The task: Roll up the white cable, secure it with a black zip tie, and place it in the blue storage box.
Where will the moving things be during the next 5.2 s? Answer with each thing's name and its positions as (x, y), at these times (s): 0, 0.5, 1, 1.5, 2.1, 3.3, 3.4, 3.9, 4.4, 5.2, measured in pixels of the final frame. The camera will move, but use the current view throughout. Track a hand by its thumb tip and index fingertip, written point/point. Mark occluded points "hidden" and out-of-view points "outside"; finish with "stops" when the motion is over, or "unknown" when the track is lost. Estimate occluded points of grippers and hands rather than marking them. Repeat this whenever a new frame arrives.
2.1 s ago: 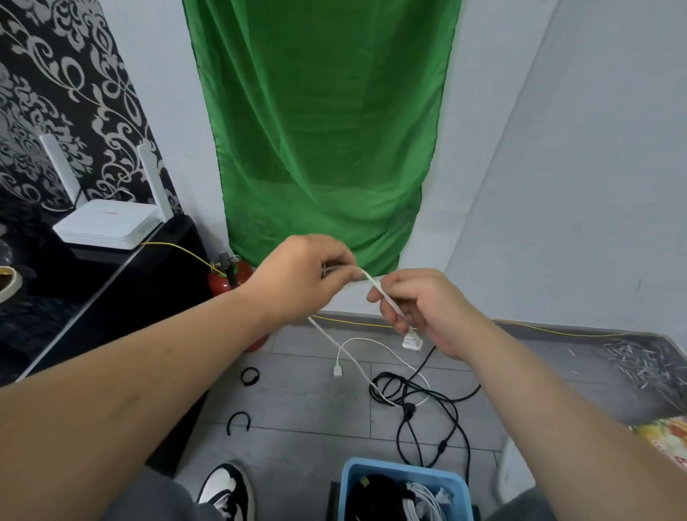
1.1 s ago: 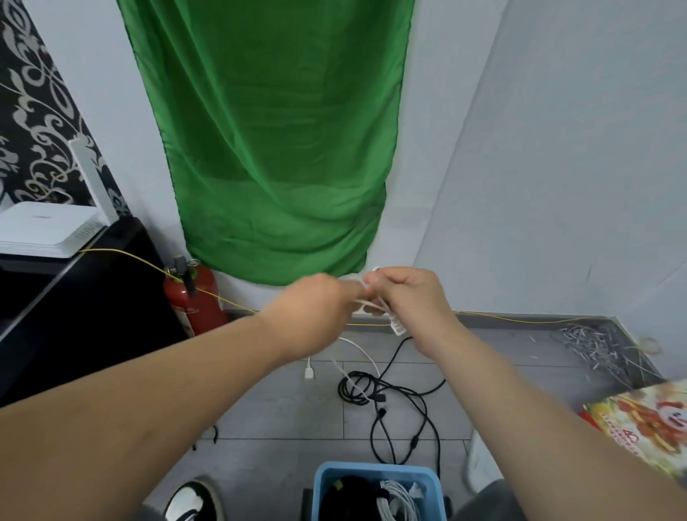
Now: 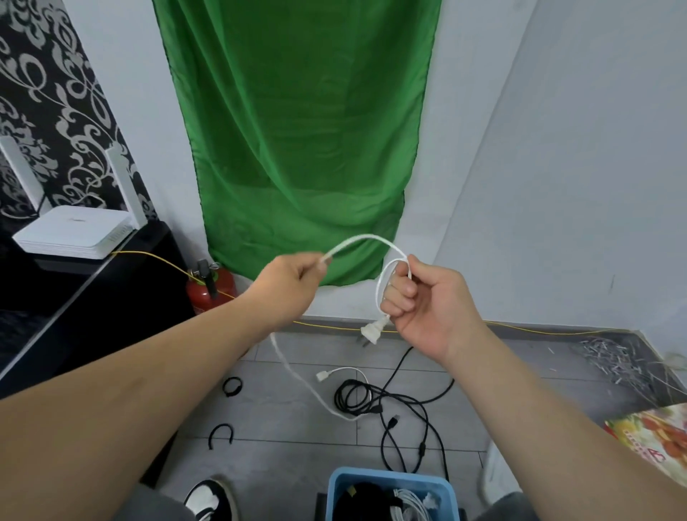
white power cable: (378, 274) (389, 320) (336, 313) (385, 296) (346, 317) (345, 319) (338, 315) (388, 300) (346, 332) (369, 295)
left hand: (324, 262)/(325, 279) (372, 346)/(355, 353) (332, 278)/(326, 297) (357, 357)/(356, 366) (318, 269)/(316, 277) (323, 285)/(326, 292) (325, 291)/(332, 302) (350, 366)/(352, 373) (315, 303)/(307, 302) (334, 368)/(341, 373)
right hand: (402, 260)/(401, 271) (381, 277)/(376, 293) (346, 278)/(340, 296) (387, 250)/(375, 255) (347, 288)/(344, 311) (347, 291)/(343, 316) (345, 284)/(342, 303) (401, 255)/(389, 262) (338, 314)/(337, 344) (369, 263)/(358, 273)

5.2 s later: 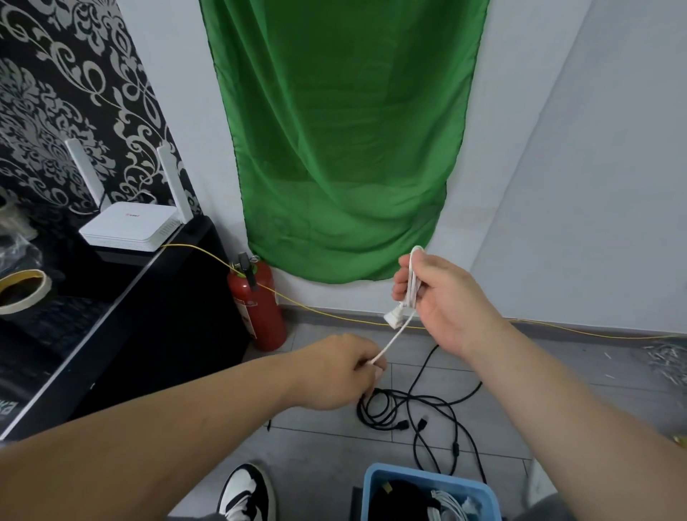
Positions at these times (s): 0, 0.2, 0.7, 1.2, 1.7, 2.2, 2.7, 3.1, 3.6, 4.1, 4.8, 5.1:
white power cable: (410, 290) (405, 307) (375, 342) (332, 351) (320, 367) (317, 379) (322, 384) (338, 362) (352, 351) (383, 356) (370, 321) (373, 324)
black cable tie strap: (258, 416) (258, 416) (258, 416) (258, 416) (258, 416) (258, 416) (269, 394) (304, 353) (341, 312) (387, 314) (360, 301) (360, 319)
left hand: (374, 364)/(380, 369) (368, 318)/(375, 310) (363, 318)/(374, 297) (319, 325)/(312, 329) (298, 339)/(292, 351) (289, 435)/(282, 432) (288, 441)/(270, 419) (302, 362)/(311, 356) (332, 325)/(348, 297) (376, 320)/(387, 305) (357, 300)/(373, 290) (362, 299)/(371, 292)
right hand: (411, 257)/(399, 267) (395, 284)/(385, 297) (366, 313)/(360, 336) (311, 313)/(317, 334) (316, 342)/(316, 353) (320, 367)/(317, 374) (324, 371)/(321, 373) (337, 354)/(338, 358) (356, 341)/(344, 338) (385, 327)/(371, 317) (371, 297)/(362, 296) (376, 298)/(366, 300)

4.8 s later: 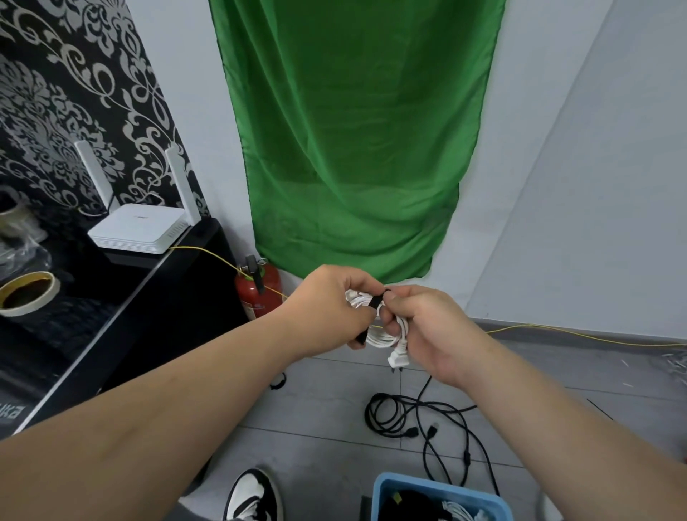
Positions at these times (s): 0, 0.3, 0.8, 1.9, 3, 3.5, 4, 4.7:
white power cable: (382, 328) (385, 331) (372, 336) (391, 336) (389, 339) (393, 332) (397, 342) (452, 343)
black cable tie strap: (372, 307) (373, 326) (362, 313) (393, 290) (386, 290) (380, 310) (391, 331) (445, 313)
left hand: (368, 306)/(386, 296) (374, 305)/(384, 298) (363, 310)/(367, 303) (390, 323)/(389, 309) (386, 315)/(377, 307) (365, 303)/(378, 305) (391, 319)/(380, 318) (458, 330)/(455, 304)
right hand: (382, 302)/(373, 301) (387, 303)/(377, 306) (377, 306)/(359, 316) (382, 303)/(363, 304) (388, 297)/(379, 297) (389, 302)/(388, 283) (396, 310)/(396, 293) (443, 311)/(438, 317)

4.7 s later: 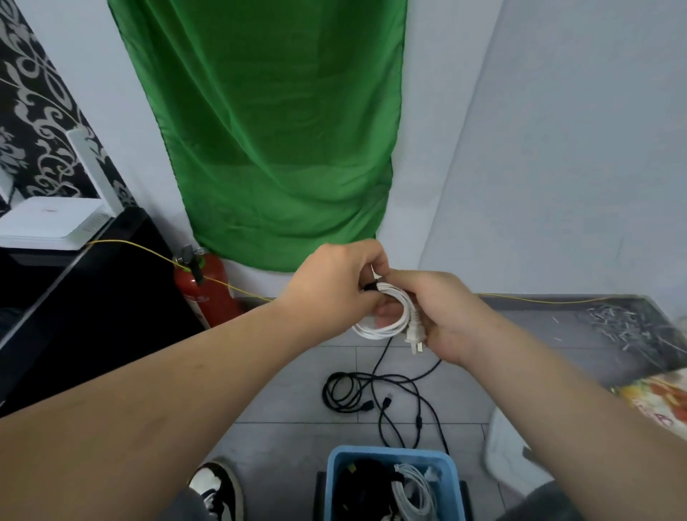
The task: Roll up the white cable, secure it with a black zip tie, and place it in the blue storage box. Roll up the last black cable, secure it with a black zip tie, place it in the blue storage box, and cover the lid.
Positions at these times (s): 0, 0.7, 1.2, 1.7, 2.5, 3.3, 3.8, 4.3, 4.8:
white power cable: (386, 316) (438, 329) (385, 494) (422, 498) (415, 480) stops
black cable tie strap: (371, 286) (422, 300) hidden hidden hidden hidden hidden hidden hidden
long black cable: (374, 394) (374, 394) (374, 394) (374, 394) (374, 394) (364, 388) (355, 363) (296, 333) (334, 314)
left hand: (388, 302)/(383, 277) (443, 319)/(423, 308) (372, 470)/(362, 461) (412, 496)/(399, 503) (357, 426)/(361, 423) (328, 415)/(333, 402) (333, 267)/(331, 278) (335, 208)/(340, 234) (236, 165)/(254, 177)
right hand: (372, 285)/(371, 292) (449, 304)/(436, 300) (407, 455)/(410, 461) (444, 463)/(442, 464) (391, 405)/(391, 417) (385, 397)/(378, 401) (364, 317)/(360, 324) (345, 239)/(326, 250) (422, 299)/(409, 296)

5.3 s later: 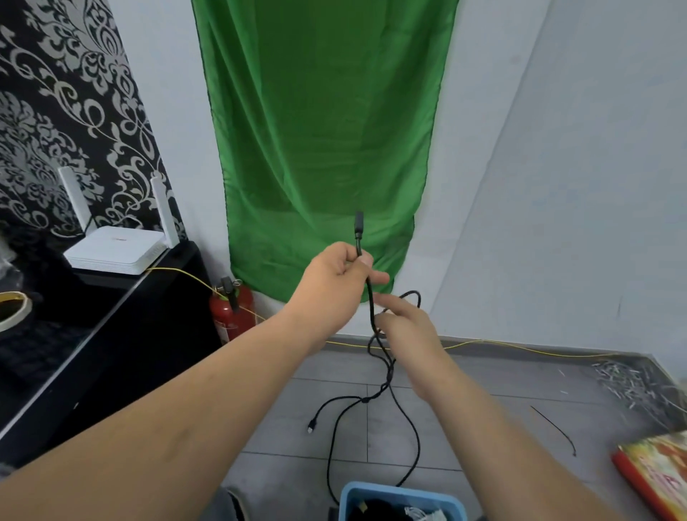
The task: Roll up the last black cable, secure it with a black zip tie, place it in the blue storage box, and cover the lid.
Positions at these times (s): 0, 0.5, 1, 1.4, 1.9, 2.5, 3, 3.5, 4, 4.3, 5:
long black cable: (381, 365) (365, 354) (378, 357) (362, 335) (375, 387) (356, 397) (342, 404) (353, 384) (369, 375) (381, 377) (391, 348)
left hand: (366, 251)/(368, 265) (360, 240)/(368, 245) (365, 327)/(369, 333) (285, 251)/(290, 247) (401, 358)/(410, 336) (397, 345)/(381, 358) (347, 355)/(315, 367) (372, 288)/(375, 299) (378, 373)/(368, 396) (332, 337)/(316, 346) (381, 377)/(381, 394)
right hand: (377, 317)/(368, 304) (376, 299)/(370, 317) (445, 281)/(426, 294) (450, 297)/(453, 320) (416, 287)/(414, 294) (447, 276)/(410, 303) (444, 275)/(423, 290) (392, 309)/(374, 329) (415, 289)/(416, 291) (391, 360)/(404, 377) (406, 294)/(405, 301)

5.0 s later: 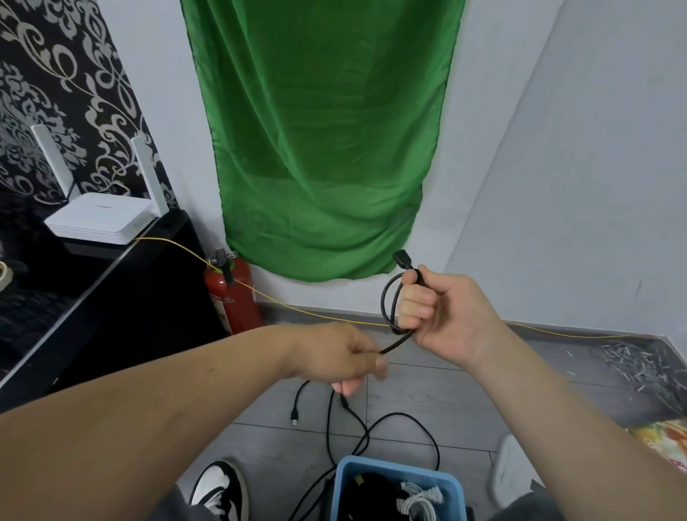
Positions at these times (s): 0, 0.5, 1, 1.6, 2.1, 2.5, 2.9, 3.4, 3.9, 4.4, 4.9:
long black cable: (392, 328) (393, 340) (397, 302) (376, 342) (397, 304) (383, 329) (399, 340) (387, 293) (401, 340) (409, 289) (404, 360)
left hand: (380, 359)/(379, 377) (333, 279)/(312, 300) (379, 319)/(378, 341) (328, 308)/(312, 314) (382, 326)/(385, 346) (335, 354)/(322, 359) (346, 279)/(313, 293) (360, 363)/(359, 381) (351, 291)/(331, 300) (386, 352)/(383, 375) (343, 323)/(334, 332)
right hand: (411, 270)/(409, 277) (381, 316)/(379, 342) (411, 266)/(388, 273) (371, 316)/(375, 343) (406, 270)/(385, 277) (386, 290)/(391, 312) (386, 311)/(377, 336) (403, 258)/(400, 263) (383, 314)/(377, 342) (419, 261)/(400, 257) (403, 341)/(408, 361)

